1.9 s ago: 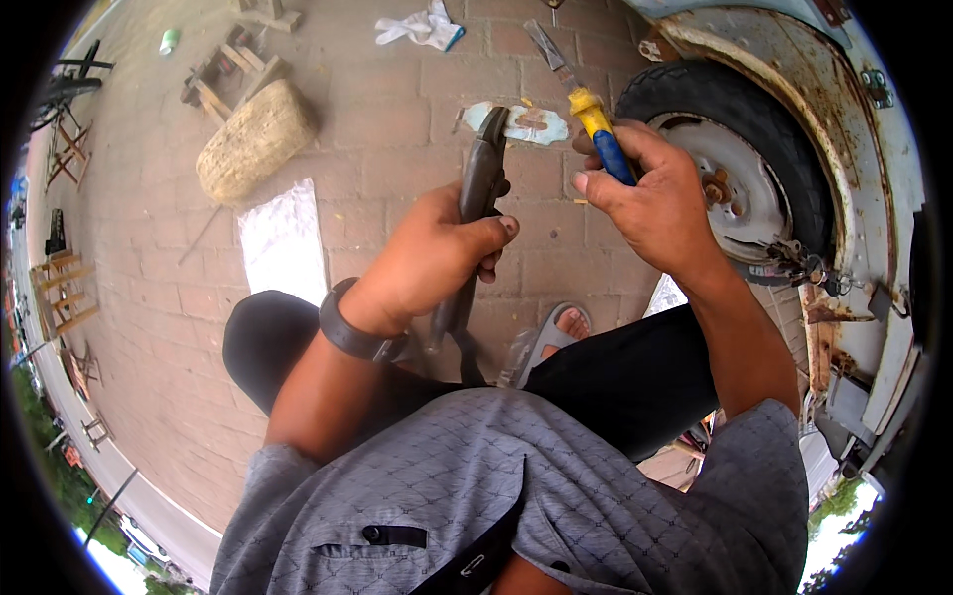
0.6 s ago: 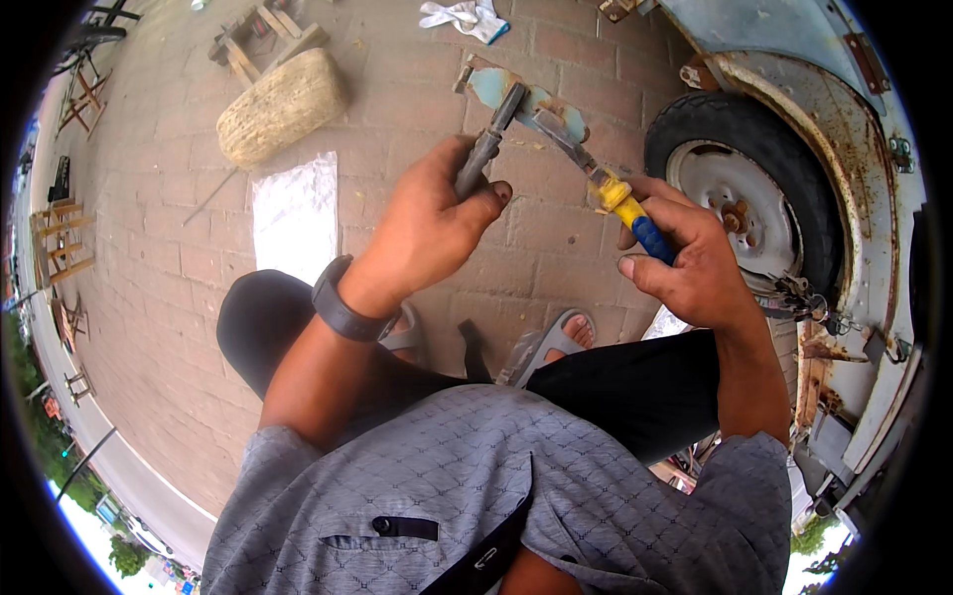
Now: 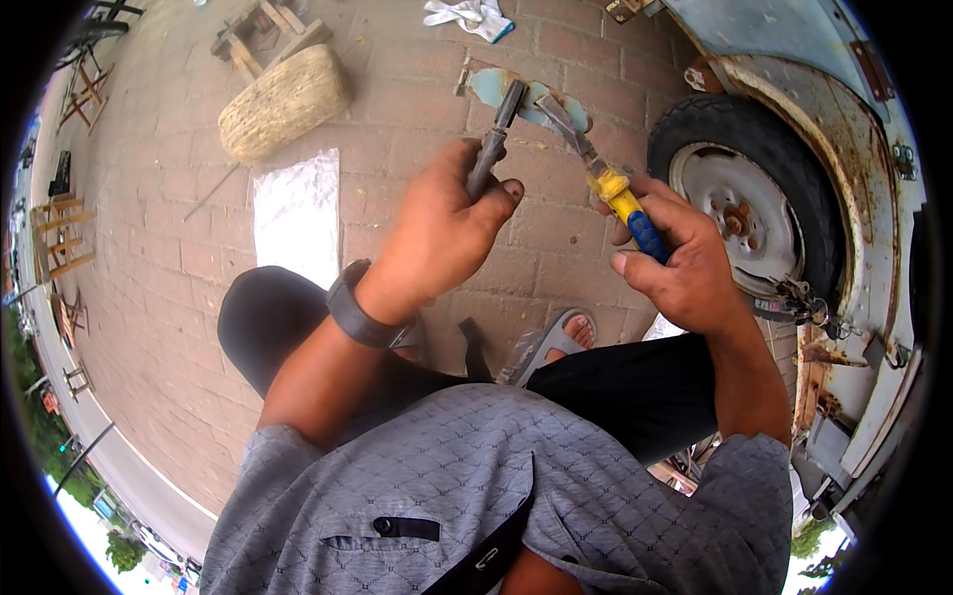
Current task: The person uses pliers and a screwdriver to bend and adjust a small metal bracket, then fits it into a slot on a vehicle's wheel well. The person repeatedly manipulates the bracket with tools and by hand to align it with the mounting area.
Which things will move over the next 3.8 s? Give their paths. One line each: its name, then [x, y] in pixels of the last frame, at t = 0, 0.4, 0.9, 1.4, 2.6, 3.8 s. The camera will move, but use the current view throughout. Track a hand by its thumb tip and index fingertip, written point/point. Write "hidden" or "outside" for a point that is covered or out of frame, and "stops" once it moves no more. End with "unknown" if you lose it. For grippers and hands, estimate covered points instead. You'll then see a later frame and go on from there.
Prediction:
dark steel locking pliers: [484, 164] [489, 165] [490, 171] [489, 187] [484, 169] [483, 195]
yellow and blue handled pliers: [612, 187] [607, 187] [606, 194] [594, 211] [576, 196] [611, 215]
small light blue metal bracket: [527, 100] [529, 99] [529, 106] [525, 132] [510, 124] [530, 163]
left hand: [514, 191]/[490, 169] [519, 189]/[495, 173] [519, 204]/[500, 176] [517, 209]/[504, 185] [495, 186]/[480, 173] [491, 213]/[481, 185]
right hand: [622, 261]/[621, 235] [618, 261]/[613, 231] [610, 257]/[608, 198] [595, 268]/[597, 238] [582, 250]/[581, 219] [622, 262]/[606, 210]

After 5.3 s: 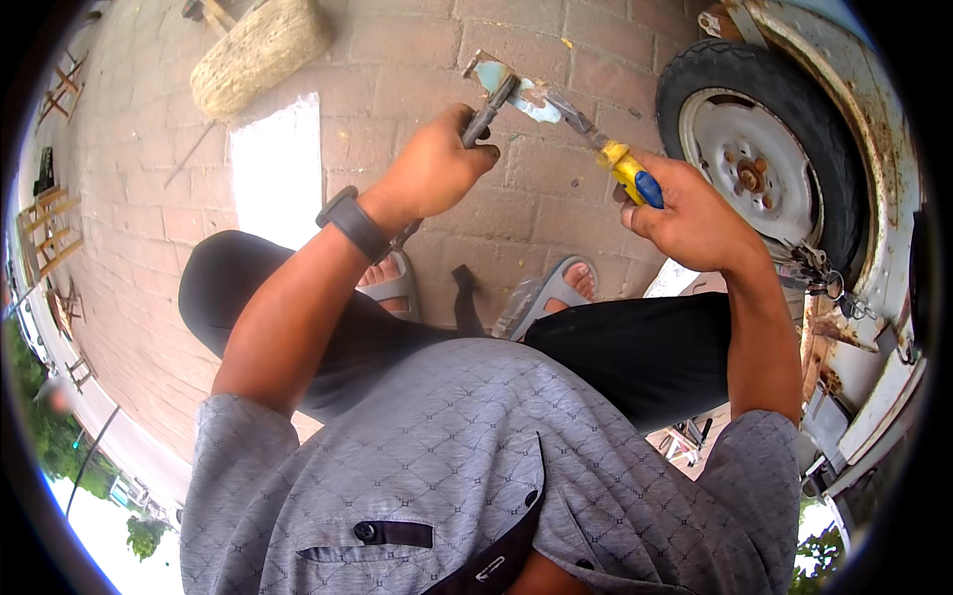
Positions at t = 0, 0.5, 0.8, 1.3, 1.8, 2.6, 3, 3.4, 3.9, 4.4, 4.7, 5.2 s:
dark steel locking pliers: [475, 131] [481, 127] [482, 132] [483, 133] [480, 122] [479, 132] [481, 139] [484, 141] [478, 133] [468, 151] [479, 169] [462, 154]
yellow and blue handled pliers: [615, 155] [591, 158] [586, 158] [580, 163] [575, 149] [611, 157] [605, 166] [596, 168] [612, 157] [627, 150] [640, 147] [629, 181]
small light blue metal bracket: [518, 89] [519, 82] [522, 86] [519, 90] [514, 81] [527, 106] [527, 113] [525, 122] [525, 97] [525, 65] [548, 105] [535, 126]
left hand: [494, 151]/[478, 137] [503, 149]/[479, 135] [504, 151]/[477, 138] [493, 149]/[475, 138] [488, 139]/[465, 122] [479, 150]/[465, 120] [478, 155]/[467, 129] [470, 159]/[460, 136] [492, 156]/[474, 135] [510, 165]/[518, 173] [510, 206]/[520, 215] [473, 181]/[467, 137]
right hand: [632, 217]/[618, 186] [611, 218]/[600, 179] [605, 218]/[607, 193] [597, 217]/[606, 204] [596, 207]/[605, 188] [629, 218]/[612, 180] [629, 214]/[617, 182] [622, 218]/[618, 198] [624, 223]/[616, 203] [638, 216]/[620, 181] [654, 199]/[636, 120] [648, 243]/[619, 162]

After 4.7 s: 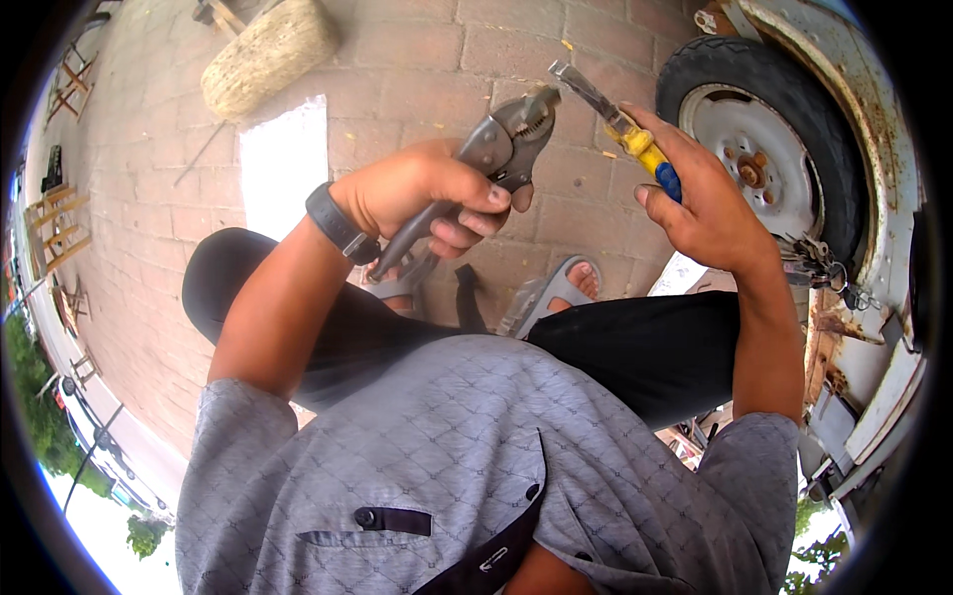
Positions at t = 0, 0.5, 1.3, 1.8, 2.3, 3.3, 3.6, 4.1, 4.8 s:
dark steel locking pliers: [476, 161] [462, 150] [450, 175] [461, 181] [467, 192] [475, 185] [478, 196] [481, 215] [469, 202]
yellow and blue handled pliers: [634, 140] [625, 173] [578, 226] [585, 242] [579, 253] [585, 247] [584, 258] [581, 271] [579, 254]
small light blue metal bracket: [542, 98] [532, 122] [517, 183] [524, 189] [523, 210] [529, 201] [527, 214] [524, 228] [523, 209]
left hand: [506, 195]/[518, 206] [473, 175]/[467, 134] [426, 180]/[443, 146] [435, 180]/[455, 151] [440, 188]/[462, 159] [448, 180]/[468, 153] [454, 186]/[471, 162] [450, 208]/[468, 184] [451, 209]/[464, 185]
right hand: [650, 191]/[630, 113] [645, 234]/[614, 155] [612, 278]/[565, 207] [615, 297]/[562, 232] [609, 301]/[557, 233] [605, 301]/[564, 257] [605, 301]/[564, 257] [599, 312]/[570, 274] [600, 300]/[569, 267]

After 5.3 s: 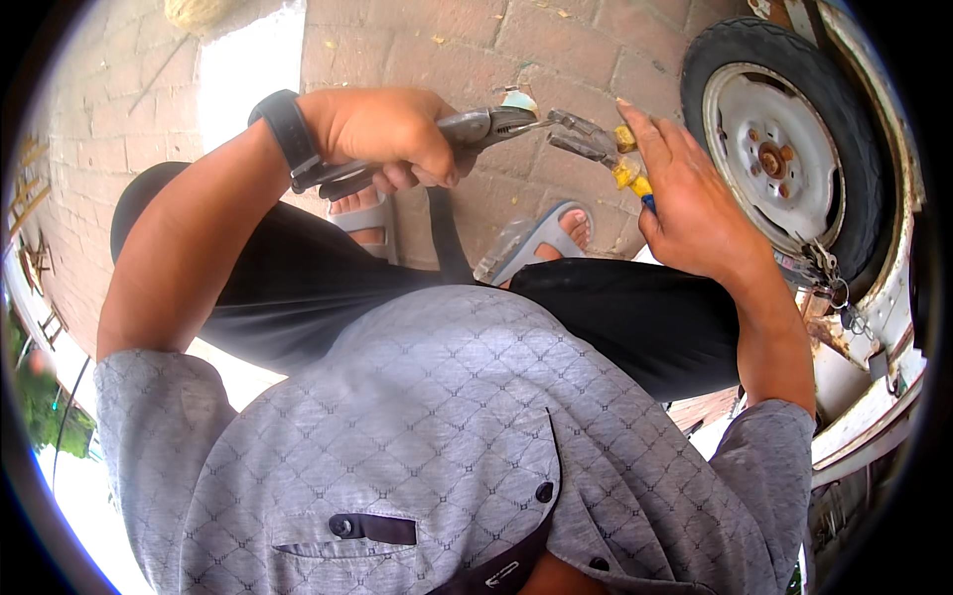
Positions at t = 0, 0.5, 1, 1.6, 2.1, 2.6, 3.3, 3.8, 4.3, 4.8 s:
dark steel locking pliers: [450, 134] [448, 149] [457, 164] [466, 200] [462, 209] [462, 180] [471, 182] [463, 153] [461, 137] [490, 115]
yellow and blue handled pliers: [625, 158] [638, 149] [628, 159] [618, 196] [609, 206] [609, 182] [609, 189] [607, 157] [609, 153] [591, 128]
small light blue metal bracket: [521, 110] [522, 122] [528, 141] [527, 186] [519, 191] [523, 165] [528, 168] [520, 132] [538, 78] [568, 50]
left hand: [445, 181]/[445, 177] [446, 200]/[441, 193] [458, 210]/[449, 208] [444, 224]/[454, 208] [445, 229]/[456, 205] [437, 204]/[444, 192] [446, 199]/[453, 176] [447, 179]/[450, 162] [490, 178]/[488, 186] [525, 160]/[533, 160]
right hand: [659, 196]/[633, 109] [669, 174]/[639, 96] [655, 195]/[624, 107] [631, 219]/[604, 141] [621, 217]/[597, 160] [624, 197]/[594, 128] [609, 206]/[598, 139] [622, 180]/[602, 99] [643, 184]/[629, 160] [624, 147]/[616, 114]

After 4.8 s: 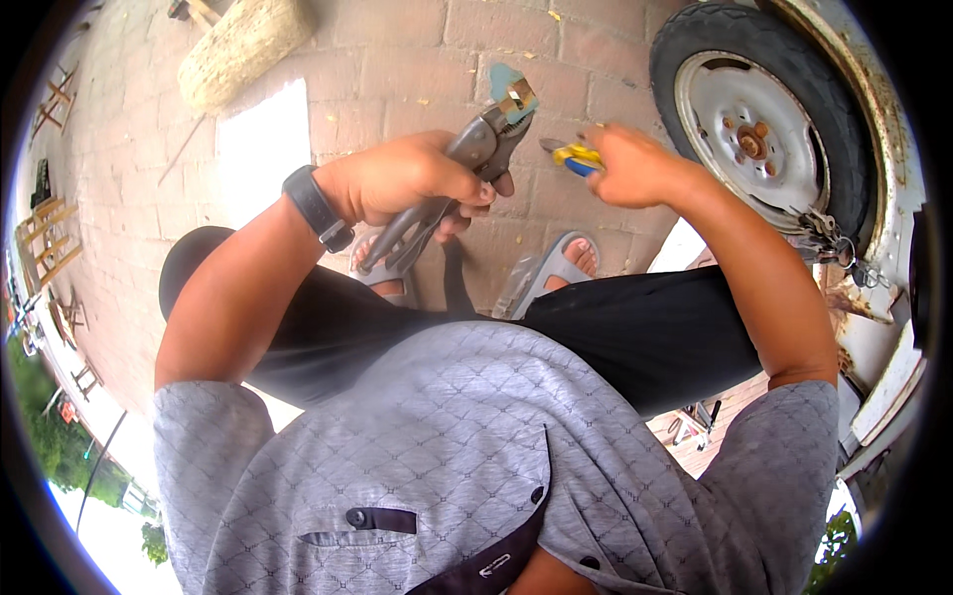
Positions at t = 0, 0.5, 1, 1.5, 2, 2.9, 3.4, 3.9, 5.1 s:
dark steel locking pliers: [459, 164] [491, 149] [446, 86] [455, 71] [461, 85] [464, 87] [483, 88] [476, 86] [402, 138]
yellow and blue handled pliers: [578, 158] [594, 198] stops
small light blue metal bracket: [512, 92] [534, 92] [467, 30] outside outside [423, 14] [463, 18] [468, 18] [537, 109]
left hand: [492, 197]/[505, 196] [504, 181]/[490, 166] [467, 44]/[499, 37] [469, 32]/[484, 17] [494, 74]/[491, 52] [504, 93]/[503, 101] [511, 101]/[490, 131] [515, 115]/[493, 136] [422, 154]/[396, 160]
right hand: [600, 168]/[588, 138] [535, 131]/[541, 98] [505, 182]/[497, 161] [508, 173]/[512, 161] [502, 190]/[514, 185] [509, 181]/[516, 182] [524, 174]/[528, 171] [521, 166]/[513, 160] [576, 146]/[585, 131]

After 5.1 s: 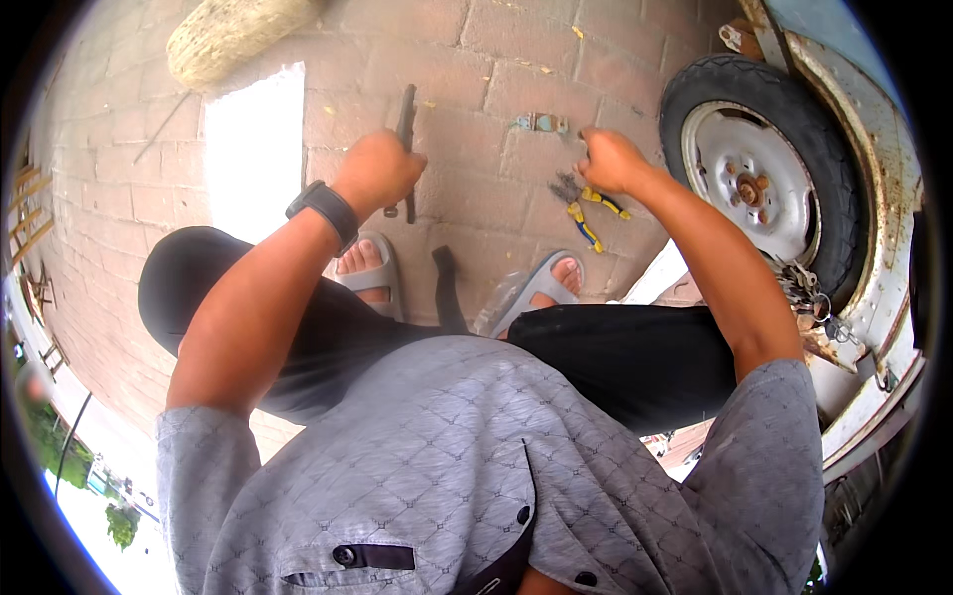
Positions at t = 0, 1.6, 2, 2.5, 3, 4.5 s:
dark steel locking pliers: [405, 141] [491, 175] stops
small light blue metal bracket: [542, 123] [623, 135] [637, 124] [589, 223] [605, 308] [701, 556]
left hand: [424, 161]/[394, 163] [610, 115]/[607, 96] [632, 121]/[629, 112] [563, 188]/[562, 169] [536, 276]/[546, 262] [695, 545]/[707, 538]
right hand: [577, 166]/[587, 152] [727, 192]/[676, 190] [748, 156]/[694, 156] [628, 304]/[631, 282] [592, 386]/[602, 366] [698, 566]/[703, 560]

